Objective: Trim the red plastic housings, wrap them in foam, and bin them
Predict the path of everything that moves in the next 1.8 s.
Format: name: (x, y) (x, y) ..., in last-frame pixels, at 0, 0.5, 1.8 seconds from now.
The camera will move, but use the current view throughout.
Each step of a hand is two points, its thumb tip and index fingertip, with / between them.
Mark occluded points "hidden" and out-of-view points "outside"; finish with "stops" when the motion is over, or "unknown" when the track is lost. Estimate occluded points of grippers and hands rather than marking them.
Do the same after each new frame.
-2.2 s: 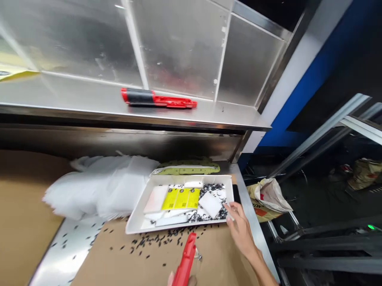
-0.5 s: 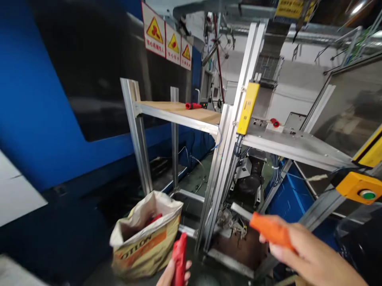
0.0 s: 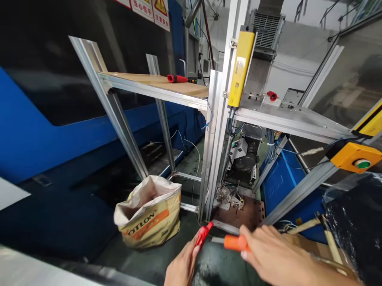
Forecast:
red and black plastic housing: (201, 238) (187, 262) hidden
orange-handled trimming knife: (234, 242) (222, 268) (210, 285)
left hand: (201, 247)/(201, 236) (186, 241)/(193, 241) unknown
right hand: (250, 248)/(242, 229) (239, 257)/(231, 242) (229, 273)/(221, 257)

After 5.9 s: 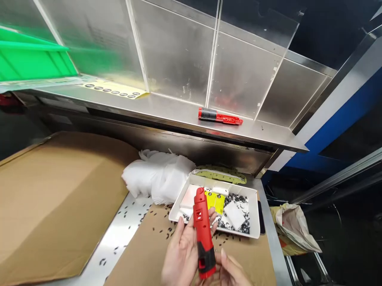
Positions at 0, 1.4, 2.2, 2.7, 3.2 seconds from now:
red and black plastic housing: (204, 233) (191, 239) (206, 257) (210, 262) (214, 263)
left hand: (189, 220)/(205, 208) (194, 234)/(194, 214) (201, 236)/(207, 222) (201, 228)/(210, 218) (208, 235)/(207, 216)
right hand: (223, 250)/(199, 271) (242, 263)/(228, 254) (206, 254)/(204, 212) (206, 257)/(204, 229) (207, 254)/(211, 231)

